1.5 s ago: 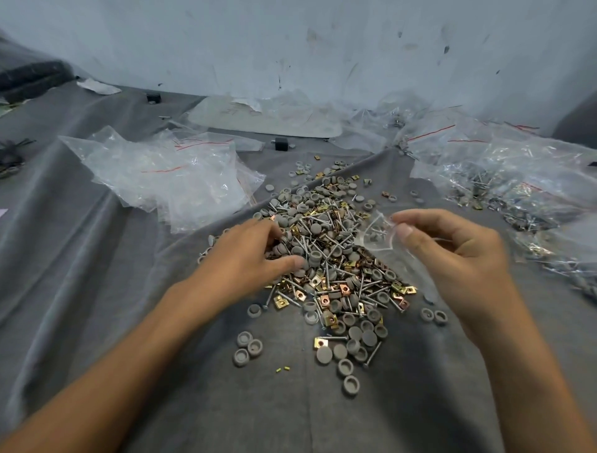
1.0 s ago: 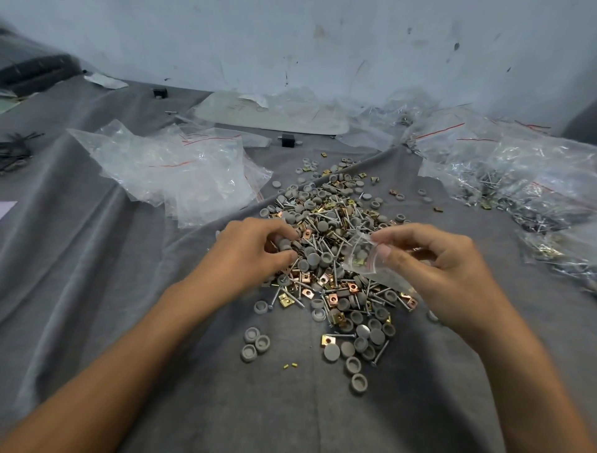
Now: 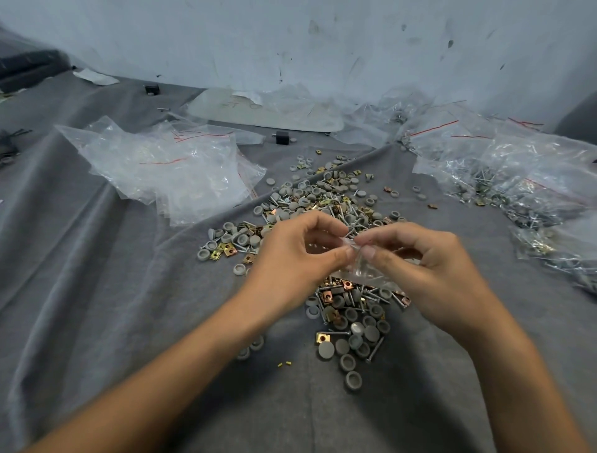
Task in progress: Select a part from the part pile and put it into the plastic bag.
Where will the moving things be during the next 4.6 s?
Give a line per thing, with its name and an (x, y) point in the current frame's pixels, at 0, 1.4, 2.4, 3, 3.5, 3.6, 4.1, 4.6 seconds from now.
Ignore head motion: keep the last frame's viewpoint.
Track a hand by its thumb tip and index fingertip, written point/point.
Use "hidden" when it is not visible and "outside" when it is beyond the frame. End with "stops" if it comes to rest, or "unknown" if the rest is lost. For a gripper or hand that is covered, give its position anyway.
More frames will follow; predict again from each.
clear zip bag with red stripe: (371, 268) (385, 259) (376, 265) (378, 260) (384, 258) (384, 259) (381, 260) (373, 260)
round grey plastic cap: hidden (332, 265) (346, 245) hidden hidden hidden hidden hidden
left hand: (354, 253)/(346, 236) (336, 268)/(338, 265) (345, 252)/(352, 243) (336, 232)/(339, 224) (350, 286)/(329, 271) (352, 290)/(339, 275) (334, 273)/(344, 262) (321, 226)/(338, 219)
right hand: (364, 251)/(356, 240) (383, 240)/(378, 230) (370, 243)/(364, 235) (378, 238)/(373, 229) (385, 234)/(380, 226) (382, 234)/(378, 228) (380, 240)/(373, 230) (377, 241)/(371, 232)

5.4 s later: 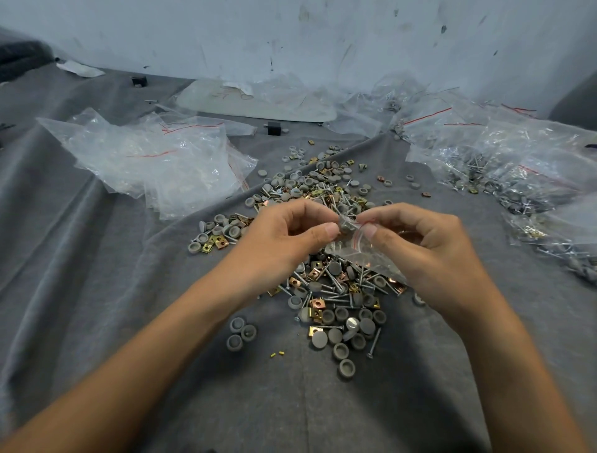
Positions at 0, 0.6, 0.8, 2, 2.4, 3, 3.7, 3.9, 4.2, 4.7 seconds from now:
square copper clip nut: hidden hidden hidden (303, 228) (301, 262) (301, 262) (301, 262) (301, 262) (301, 262) hidden
small brass clip nut: hidden hidden hidden hidden (308, 212) (332, 229) (343, 231) hidden hidden hidden
left hand: (334, 229)/(339, 223) (328, 332)/(331, 293) (330, 321)/(333, 296) (297, 219)/(311, 219) (307, 218)/(316, 203) (326, 229)/(343, 221) (337, 237)/(336, 234) (341, 239)/(337, 242) (309, 231)/(311, 233) (311, 242)/(309, 240)

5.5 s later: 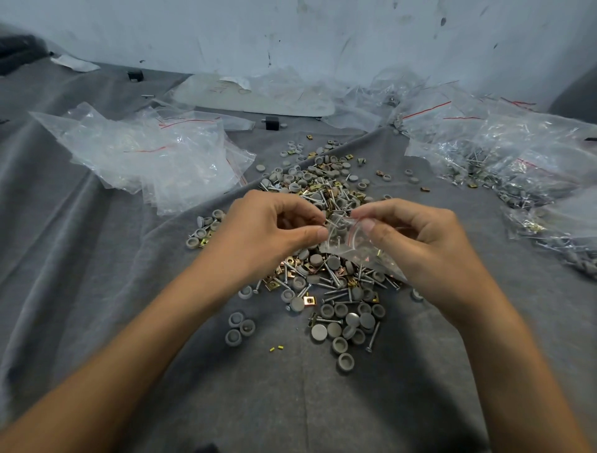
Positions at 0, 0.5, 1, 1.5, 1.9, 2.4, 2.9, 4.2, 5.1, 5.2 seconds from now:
clear zip bag with red stripe: (362, 247) (379, 238) (453, 209) (473, 231) (427, 231) (390, 235) (371, 241) (385, 233) (378, 236) (378, 236)
silver screw: hidden hidden hidden hidden hidden (306, 221) (336, 212) hidden hidden hidden
left hand: (330, 234)/(327, 224) (317, 253)/(306, 239) (307, 246)/(312, 230) (288, 258)/(276, 253) (306, 241)/(315, 209) (299, 220)/(298, 220) (322, 208)/(326, 213) (347, 284)/(340, 271) (322, 284)/(318, 270) (321, 278)/(312, 267)
right hand: (362, 224)/(351, 216) (381, 209)/(369, 200) (494, 171)/(491, 160) (506, 177)/(508, 168) (456, 180)/(445, 177) (407, 194)/(388, 194) (382, 201)/(366, 204) (403, 193)/(384, 192) (393, 197)/(375, 196) (394, 197)/(374, 197)

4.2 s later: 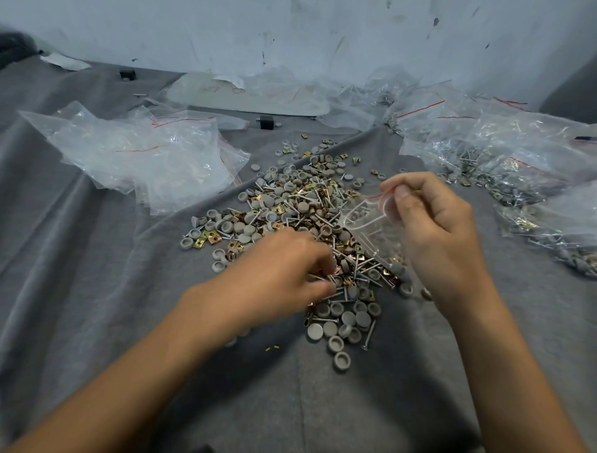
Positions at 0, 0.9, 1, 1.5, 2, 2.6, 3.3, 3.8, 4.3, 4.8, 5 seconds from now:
clear zip bag with red stripe: (380, 232) (373, 235) (373, 234) (365, 237) (361, 240) (368, 236) (364, 239) (357, 241) (387, 221) (372, 237) (365, 238)
silver screw: hidden hidden hidden (294, 210) (335, 222) hidden hidden hidden hidden hidden hidden
left hand: (342, 283)/(336, 270) (318, 283)/(313, 270) (316, 277)/(307, 266) (305, 215)/(300, 223) (339, 229)/(334, 221) (314, 274)/(310, 267) (321, 286)/(325, 277) (310, 218)/(305, 219) (346, 203)/(361, 174) (358, 204)/(369, 194) (355, 188)/(363, 187)
right hand: (397, 191)/(379, 191) (388, 196)/(369, 195) (388, 195)/(369, 196) (379, 200)/(360, 202) (369, 203)/(353, 205) (383, 196)/(364, 195) (376, 200)/(358, 201) (368, 204)/(350, 206) (424, 167)/(409, 163) (391, 174)/(378, 168) (386, 174)/(370, 164)

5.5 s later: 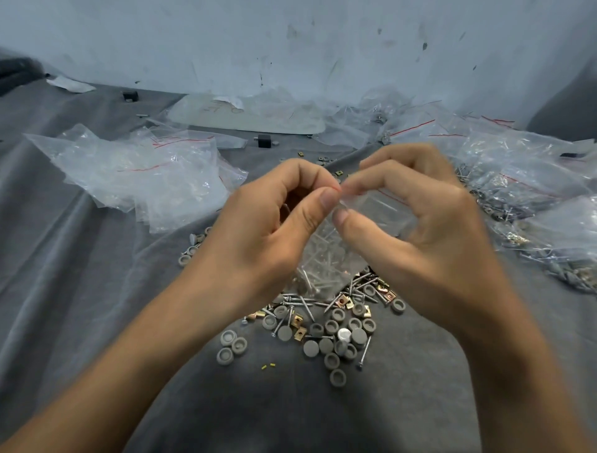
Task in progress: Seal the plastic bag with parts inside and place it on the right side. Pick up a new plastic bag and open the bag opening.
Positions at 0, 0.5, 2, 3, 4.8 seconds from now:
clear zip bag with red stripe: (336, 243) (334, 244) (332, 226) (301, 265) (591, 234)
left hand: (335, 196)/(340, 202) (339, 192)/(345, 199) (286, 163)/(289, 179) (339, 221)/(334, 215) unknown
right hand: (333, 214)/(335, 200) (334, 199)/(342, 202) (400, 189)/(397, 200) (338, 217)/(334, 221) unknown

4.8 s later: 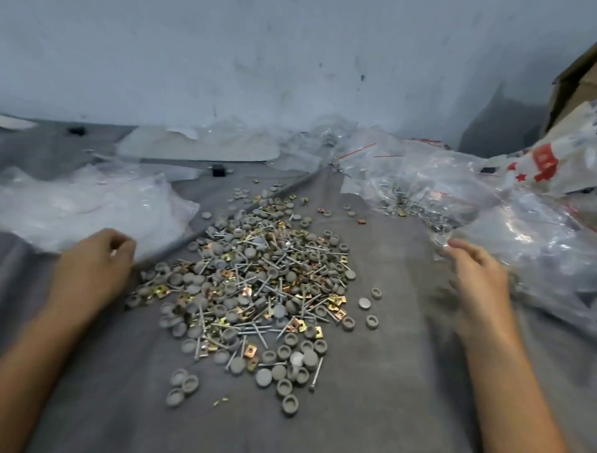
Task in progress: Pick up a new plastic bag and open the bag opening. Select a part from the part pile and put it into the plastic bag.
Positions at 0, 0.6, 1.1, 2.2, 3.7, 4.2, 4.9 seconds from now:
clear zip bag with red stripe: hidden (179, 231) (206, 247) (241, 281) (302, 300) (294, 303) (293, 304)
silver screw: hidden hidden hidden hidden (247, 314) (264, 287) (273, 278)

